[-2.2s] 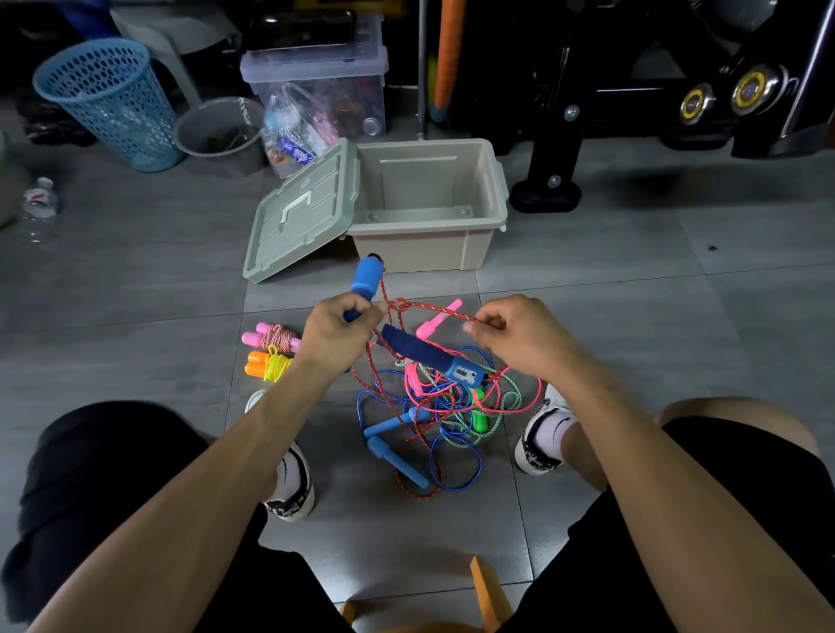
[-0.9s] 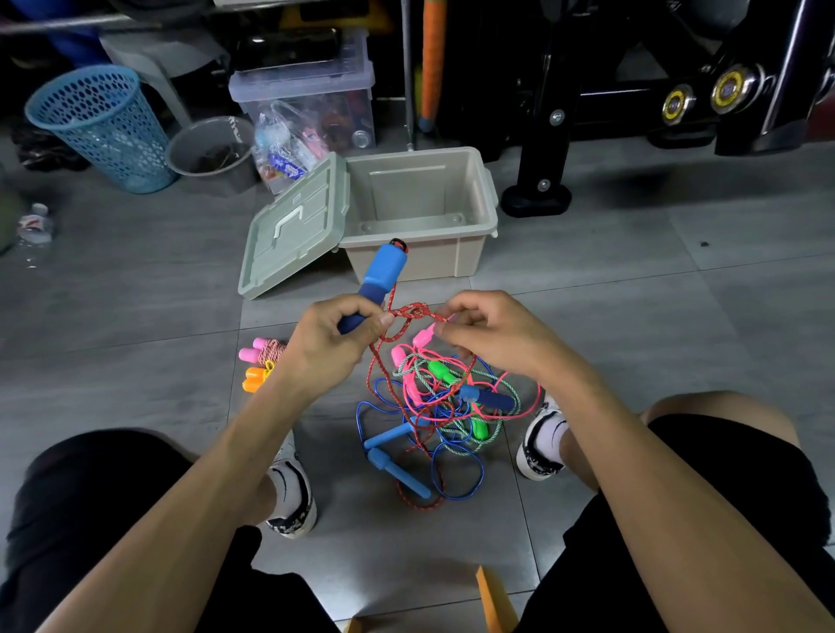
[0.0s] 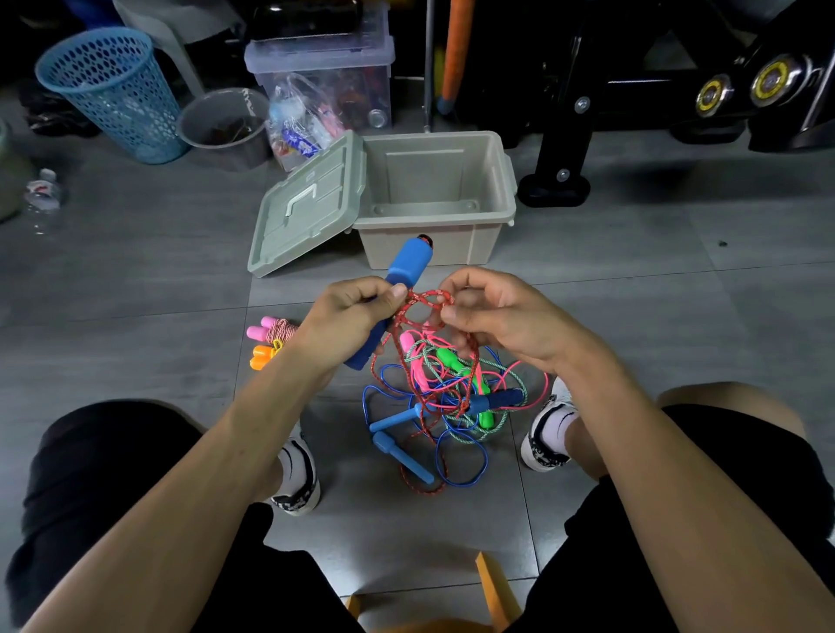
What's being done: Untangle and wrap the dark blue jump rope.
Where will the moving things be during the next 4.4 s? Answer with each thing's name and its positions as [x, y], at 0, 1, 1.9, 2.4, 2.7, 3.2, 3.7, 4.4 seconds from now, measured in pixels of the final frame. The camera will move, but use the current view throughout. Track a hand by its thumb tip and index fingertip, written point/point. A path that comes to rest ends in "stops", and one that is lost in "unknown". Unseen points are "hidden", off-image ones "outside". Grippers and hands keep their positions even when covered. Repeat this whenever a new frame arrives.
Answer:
dark blue jump rope with red cord: [398, 298] [379, 297] [407, 309] [420, 306] [416, 313] [418, 304] [438, 297] [428, 288]
left hand: [405, 292]/[408, 314] [374, 293]/[382, 294] [400, 303]/[400, 311] [408, 308]/[405, 318] [409, 303]/[409, 306] [410, 312]/[415, 306] [425, 317]/[430, 312] [431, 297]/[431, 302]
right hand: [440, 319]/[442, 310] [472, 273]/[452, 285] [470, 301]/[491, 314] [450, 295]/[454, 308] [470, 277]/[477, 285] [439, 328]/[457, 336] [453, 303]/[459, 314] [463, 301]/[489, 303]

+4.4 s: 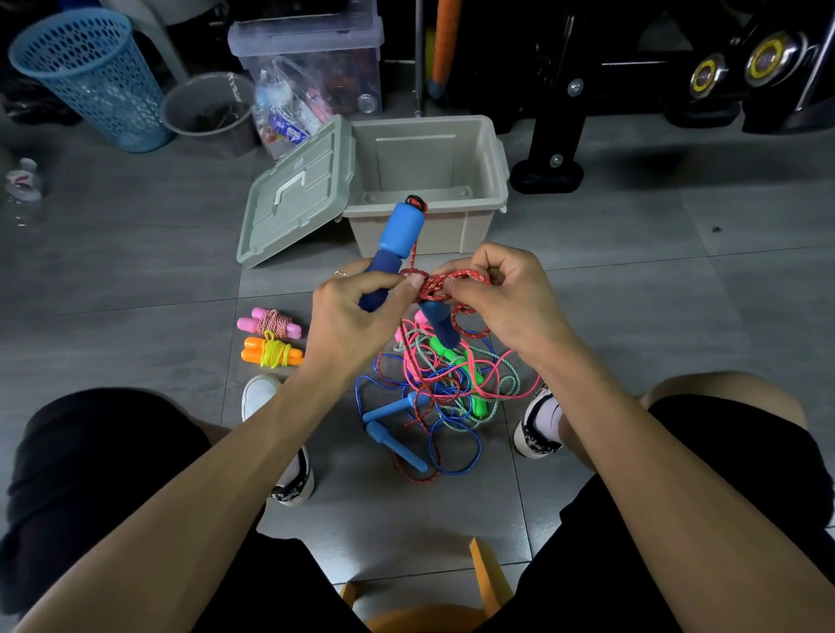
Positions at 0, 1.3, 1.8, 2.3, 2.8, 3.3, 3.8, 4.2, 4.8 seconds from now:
dark blue jump rope with red cord: [415, 274] [429, 312] [431, 302] [420, 296] [426, 285] [419, 293] [418, 293] [408, 300] [386, 287]
left hand: [418, 283]/[418, 288] [417, 290]/[412, 313] [425, 283]/[424, 309] [413, 282]/[413, 309] [418, 278]/[415, 302] [411, 281]/[408, 305] [400, 275]/[411, 295] [400, 285]/[417, 291] [378, 266]/[395, 275]
right hand: [451, 287]/[477, 288] [451, 261]/[453, 293] [451, 264]/[450, 295] [432, 264]/[437, 297] [443, 263]/[448, 299] [434, 275]/[432, 304] [440, 274]/[421, 287] [433, 279]/[418, 267] [424, 297]/[411, 261]

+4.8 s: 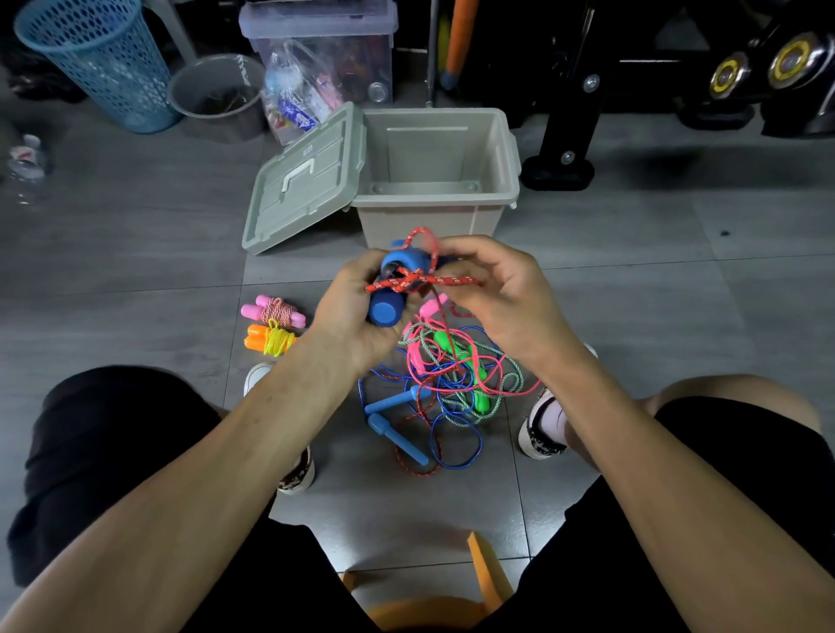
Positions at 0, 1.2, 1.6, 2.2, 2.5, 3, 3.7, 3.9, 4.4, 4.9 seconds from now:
dark blue jump rope with red cord: [402, 277] [438, 262] [437, 258] [400, 252] [401, 270] [414, 276] [390, 253] [376, 256] [454, 262] [422, 261]
left hand: [394, 255]/[411, 265] [429, 287]/[432, 272] [433, 300]/[443, 274] [392, 251]/[390, 257] [372, 254]/[378, 259] [343, 273]/[345, 282] [405, 261]/[404, 266] [401, 285]/[405, 284] [474, 295]/[483, 283] [414, 287]/[444, 248]
right hand: [441, 289]/[430, 251] [440, 265]/[443, 278] [443, 265]/[437, 282] [447, 314]/[461, 251] [466, 302]/[460, 297] [513, 259]/[505, 254] [438, 288]/[437, 291] [463, 255]/[455, 272] [496, 266]/[484, 291] [499, 272]/[502, 251]

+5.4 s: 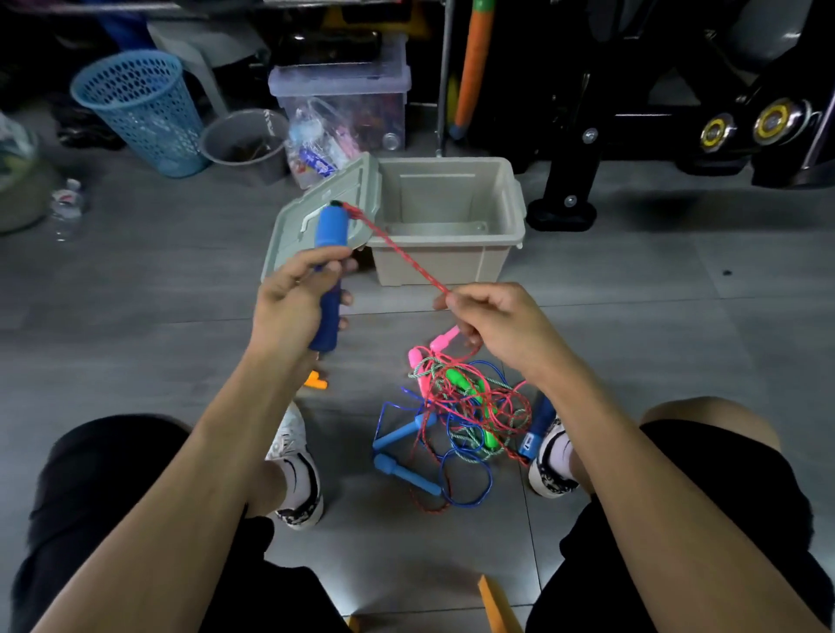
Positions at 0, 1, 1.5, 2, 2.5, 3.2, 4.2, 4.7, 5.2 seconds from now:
dark blue jump rope with red cord: [331, 274] [417, 300] [389, 307] [395, 293] [372, 312] [409, 290] [407, 300] [393, 304] [417, 293]
left hand: [338, 274]/[347, 252] [444, 343]/[445, 326] [416, 337]/[414, 327] [420, 326]/[413, 314] [384, 318]/[380, 314] [427, 326]/[431, 310] [429, 334]/[430, 313] [419, 339]/[417, 323] [442, 334]/[440, 314]
right hand: [453, 297]/[434, 304] [443, 316]/[446, 342] [468, 294]/[468, 317] [494, 274]/[489, 299] [475, 280]/[477, 302] [458, 287]/[456, 309] [465, 305]/[465, 323] [480, 300]/[477, 318] [482, 303]/[478, 325]

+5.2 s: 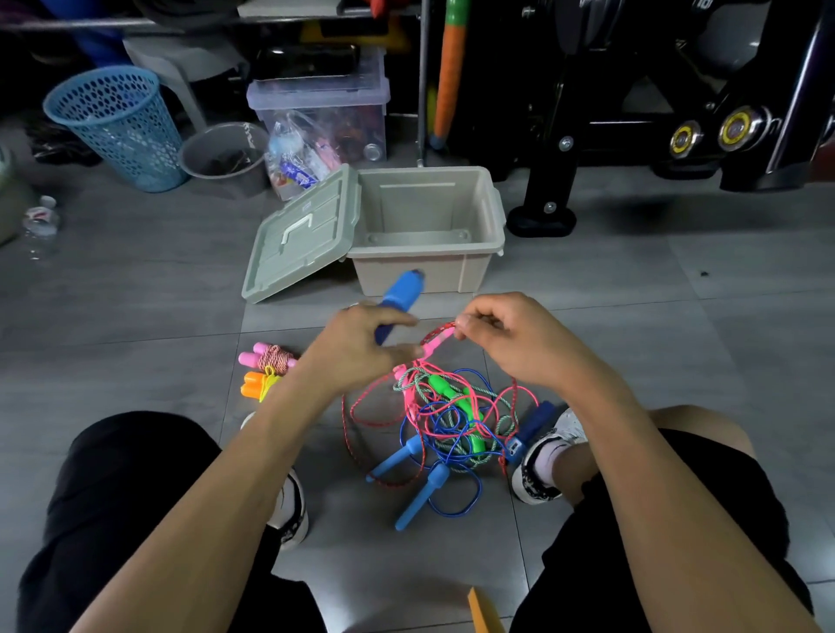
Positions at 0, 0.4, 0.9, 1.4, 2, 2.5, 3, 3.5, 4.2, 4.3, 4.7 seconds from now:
dark blue jump rope with red cord: [394, 308] [365, 330] [378, 330] [390, 329] [405, 338] [403, 323] [411, 349] [427, 345] [418, 367] [420, 363] [429, 343]
left hand: [420, 348]/[418, 327] [362, 336]/[360, 334] [386, 340]/[382, 336] [388, 338]/[384, 340] [402, 340]/[403, 339] [395, 295]/[400, 301] [382, 304]/[367, 242] [435, 359]/[441, 315] [417, 369]/[427, 361] [414, 362]/[424, 362] [440, 379]/[416, 313]
right hand: [459, 317]/[454, 339] [472, 320]/[472, 344] [476, 310]/[475, 336] [471, 314]/[466, 336] [475, 317]/[470, 341] [461, 338]/[460, 339] [473, 322]/[467, 316] [478, 308]/[478, 305] [444, 306]/[455, 310] [447, 301]/[457, 312] [450, 293]/[461, 315]

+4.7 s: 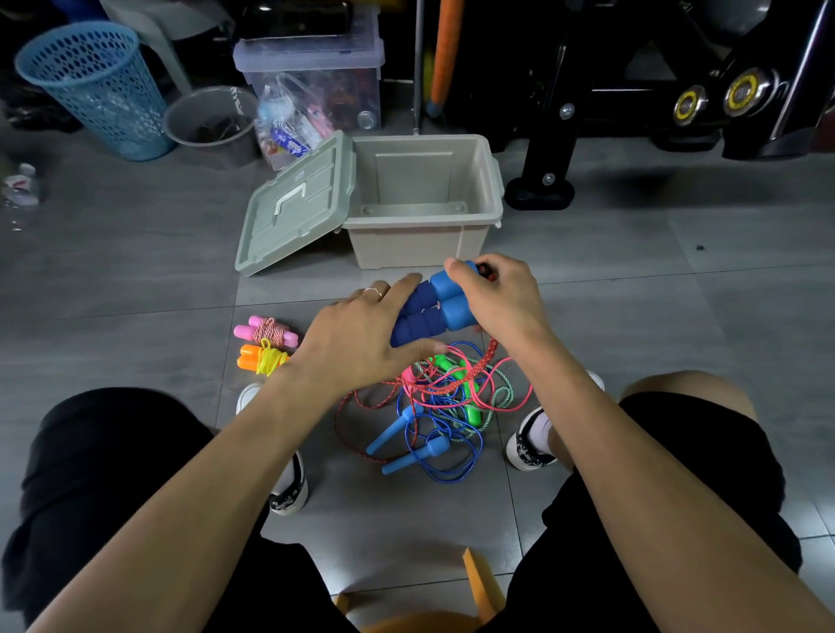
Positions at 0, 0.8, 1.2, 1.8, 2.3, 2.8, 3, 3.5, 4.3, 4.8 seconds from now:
dark blue jump rope with red cord: [428, 309] [360, 262] [354, 270] [463, 362] [431, 389] [403, 314] [372, 274] [415, 287] [421, 349] [347, 283]
left hand: [440, 344]/[415, 280] [384, 275]/[385, 277] [370, 252]/[378, 277] [451, 333]/[427, 365] [409, 362]/[390, 366] [378, 307]/[396, 319] [349, 279]/[375, 281] [398, 281]/[384, 291] [411, 324]/[419, 326] [329, 274]/[338, 283]
right hand: [449, 258]/[460, 282] [415, 310]/[416, 321] [416, 346]/[431, 362] [446, 322]/[467, 318] [471, 306]/[476, 314] [477, 270]/[484, 282] [460, 291]/[465, 306] [428, 312]/[439, 329] [481, 277]/[490, 288] [423, 345]/[446, 359]

